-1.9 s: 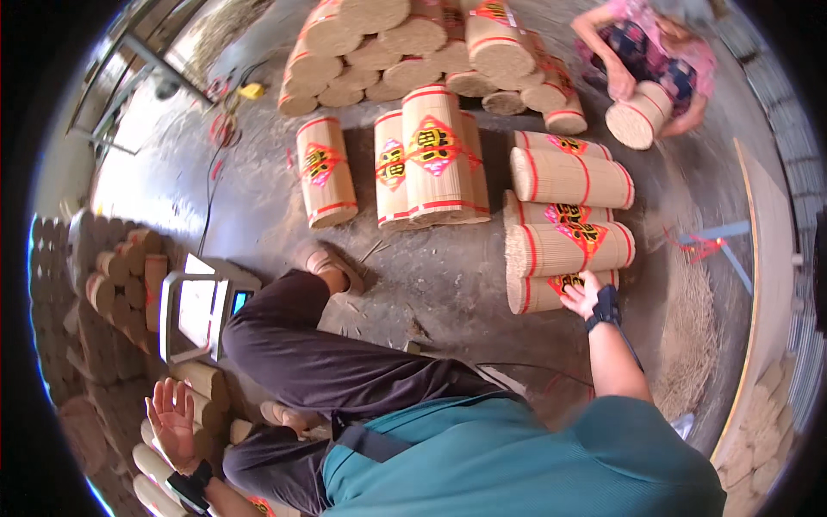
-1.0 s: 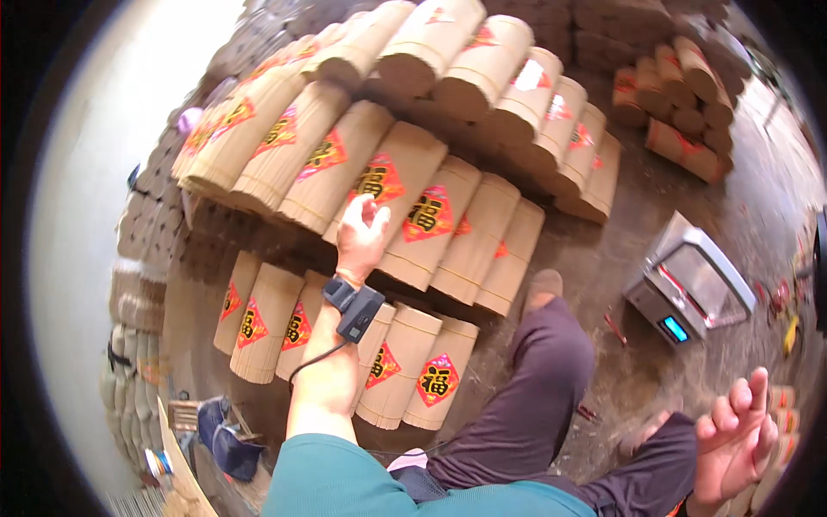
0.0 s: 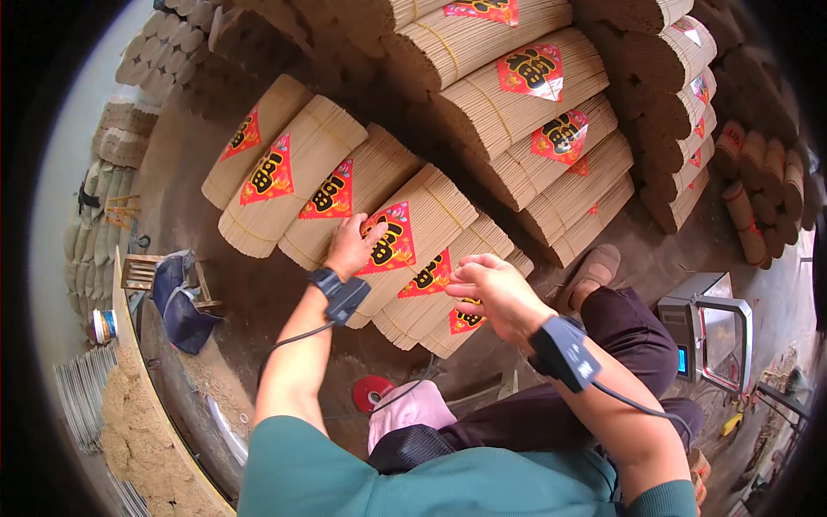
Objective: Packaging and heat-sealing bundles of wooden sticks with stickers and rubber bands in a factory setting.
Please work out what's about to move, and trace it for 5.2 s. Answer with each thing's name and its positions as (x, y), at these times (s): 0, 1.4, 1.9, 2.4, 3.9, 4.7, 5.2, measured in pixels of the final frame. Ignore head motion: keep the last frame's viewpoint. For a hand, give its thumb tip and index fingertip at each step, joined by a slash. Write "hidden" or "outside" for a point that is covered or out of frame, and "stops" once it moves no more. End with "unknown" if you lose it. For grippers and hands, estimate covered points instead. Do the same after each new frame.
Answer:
bundle of wooden sticks with red diamond sticker: (398, 243) (457, 254) (751, 319) (719, 408) (663, 432) (656, 441) (627, 395)
left hand: (383, 225)/(364, 216) (429, 201)/(455, 215) (777, 193)/(755, 241) (736, 407)/(732, 384) (669, 418)/(697, 413) (651, 436)/(674, 427) (671, 346)/(661, 342)
right hand: (460, 272)/(459, 265) (507, 259)/(502, 264) (808, 338)/(787, 288) (748, 428)/(738, 393) (661, 449)/(653, 425) (641, 423)/(620, 415) (636, 404)/(622, 385)

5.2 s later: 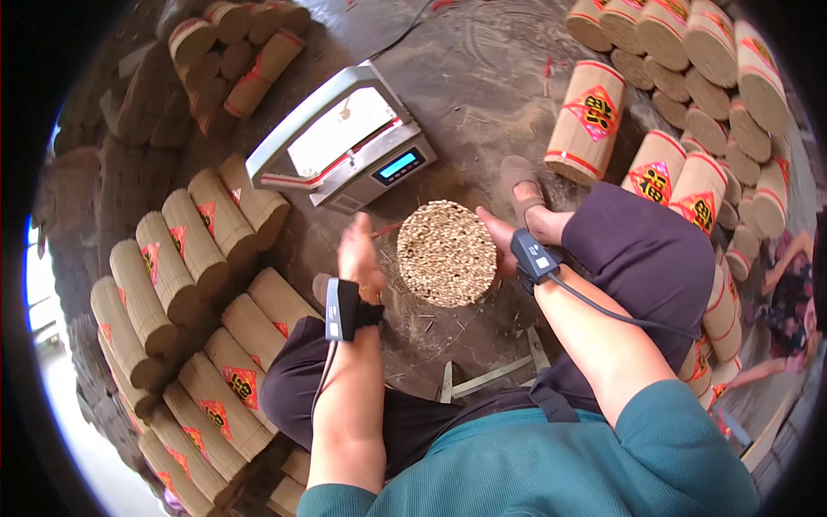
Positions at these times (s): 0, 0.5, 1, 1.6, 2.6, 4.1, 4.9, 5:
bundle of wooden sticks with red diamond sticker: (446, 253) (472, 274) (416, 369) (334, 496) (378, 309) (373, 216) (377, 218) (380, 215)
left hand: (362, 219)/(372, 219) (420, 236)/(455, 229) (310, 326)/(421, 241) unknown
right hand: (472, 209)/(450, 237) (499, 216)/(471, 227) (470, 457)/(481, 264) (347, 490)/(235, 390) (432, 220)/(379, 248) (372, 182)/(388, 175) (383, 188)/(387, 192) (389, 194)/(394, 194)

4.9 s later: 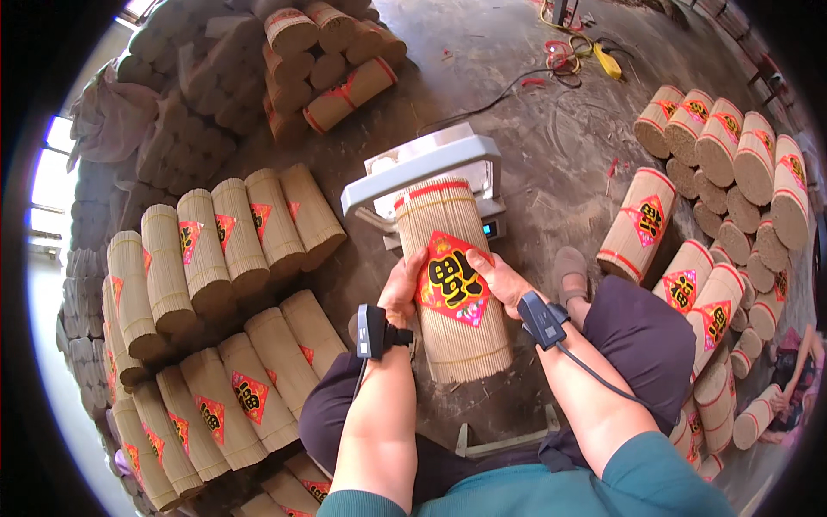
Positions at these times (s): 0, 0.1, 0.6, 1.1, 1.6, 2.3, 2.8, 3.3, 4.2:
bundle of wooden sticks with red diamond sticker: (451, 280) (453, 278) (455, 276) (452, 275) (452, 276) (438, 226) (433, 213) stops
left hand: (424, 247)/(436, 250) (423, 247)/(438, 252) (423, 294)/(414, 278) (421, 290)/(409, 284) (418, 281)/(412, 284) (401, 232)/(399, 241) (395, 214)/(412, 218) (393, 211)/(412, 218) (435, 252)/(407, 229)
right hand: (467, 255)/(460, 257) (469, 262)/(465, 260) (486, 261)/(491, 253) (487, 268)/(494, 259) (484, 270)/(493, 261) (471, 220)/(482, 215) (462, 203)/(476, 201) (461, 202)/(475, 202) (443, 261)/(483, 215)

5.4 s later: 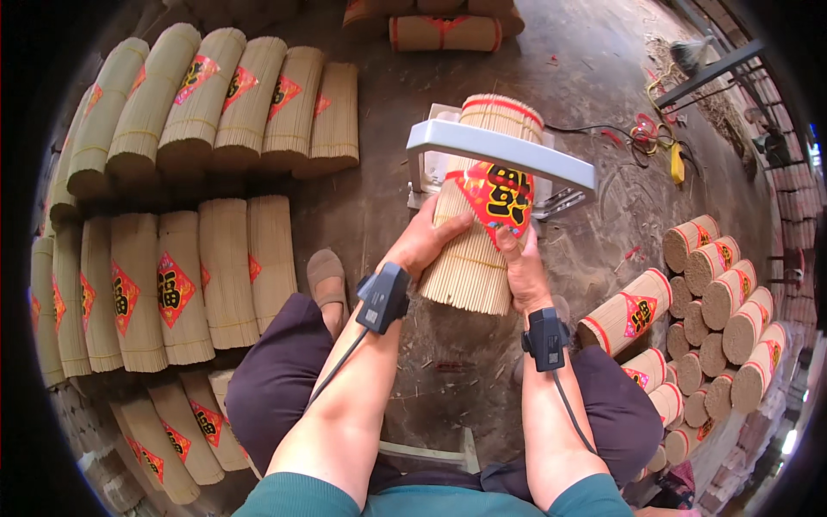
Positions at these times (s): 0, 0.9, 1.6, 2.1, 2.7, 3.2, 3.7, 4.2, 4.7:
bundle of wooden sticks with red diamond sticker: (483, 204) (539, 466) (484, 460) (448, 359) (459, 286) (458, 270) (459, 273) (446, 265) (444, 265)
left hand: (474, 217)/(462, 193) outside/(457, 444) (260, 466)/(396, 381) (383, 319)/(427, 296) (453, 251)/(454, 250) (452, 232)/(453, 237) (456, 234)/(455, 237) (433, 218)/(445, 234) (427, 220)/(443, 234)
right hand: (506, 231)/(515, 213) (649, 430)/(580, 403) (556, 491)/(588, 426) (500, 399)/(481, 311) (469, 290)/(492, 260) (463, 269)/(488, 246) (468, 270)/(484, 246) (451, 261)/(478, 245) (448, 261)/(477, 243)

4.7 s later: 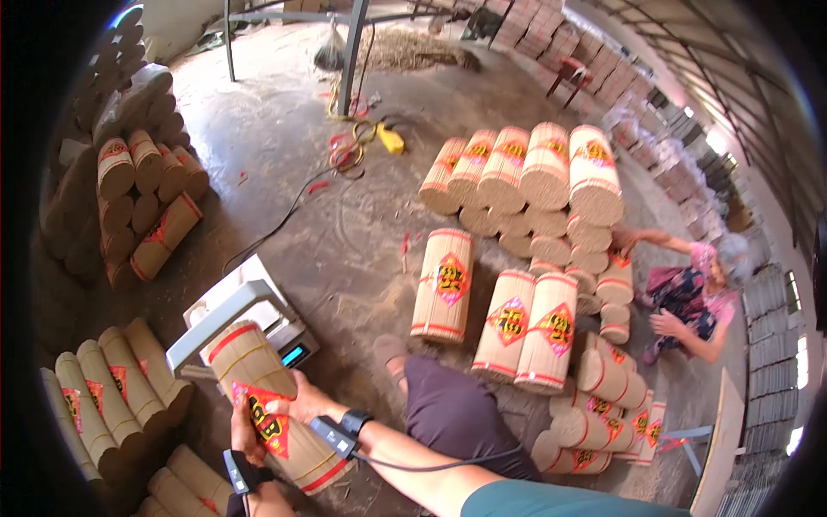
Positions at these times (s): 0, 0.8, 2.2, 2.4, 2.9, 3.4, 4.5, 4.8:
left hand: (238, 393)/(260, 389) (244, 386)/(260, 379) outside outside outside outside outside outside
right hand: (269, 406)/(285, 372) (273, 399)/(281, 366) (380, 495)/(373, 464) (410, 510)/(413, 476) outside/(438, 509) outside outside outside

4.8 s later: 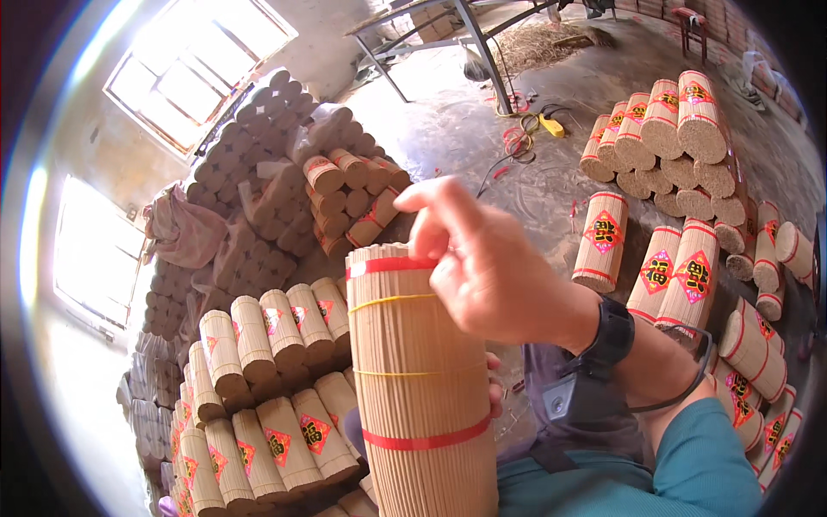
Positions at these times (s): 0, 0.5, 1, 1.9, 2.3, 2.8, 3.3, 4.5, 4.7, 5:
bundle of wooden sticks with red diamond sticker: (421, 385) (419, 386) (431, 325) (724, 328) (768, 380) (750, 383) (755, 388) (755, 388) hidden hidden
left hand: (386, 360)/(481, 349) (375, 362)/(471, 332) (398, 288)/(452, 291) (487, 261)/(510, 250) (400, 280)/(422, 271) (362, 310)/(378, 303) (304, 401)/(316, 392) (345, 480)/(339, 470) (332, 476)/(327, 471) (304, 484)/(301, 481)
right hand: (452, 249)/(425, 206) (476, 264)/(465, 233) (503, 271)/(499, 243) (750, 344)/(721, 330) (786, 390)/(776, 374) (763, 388)/(750, 393) (702, 320)/(718, 302) (315, 392)/(312, 364) (315, 398)/(314, 373) (330, 411)/(330, 395)

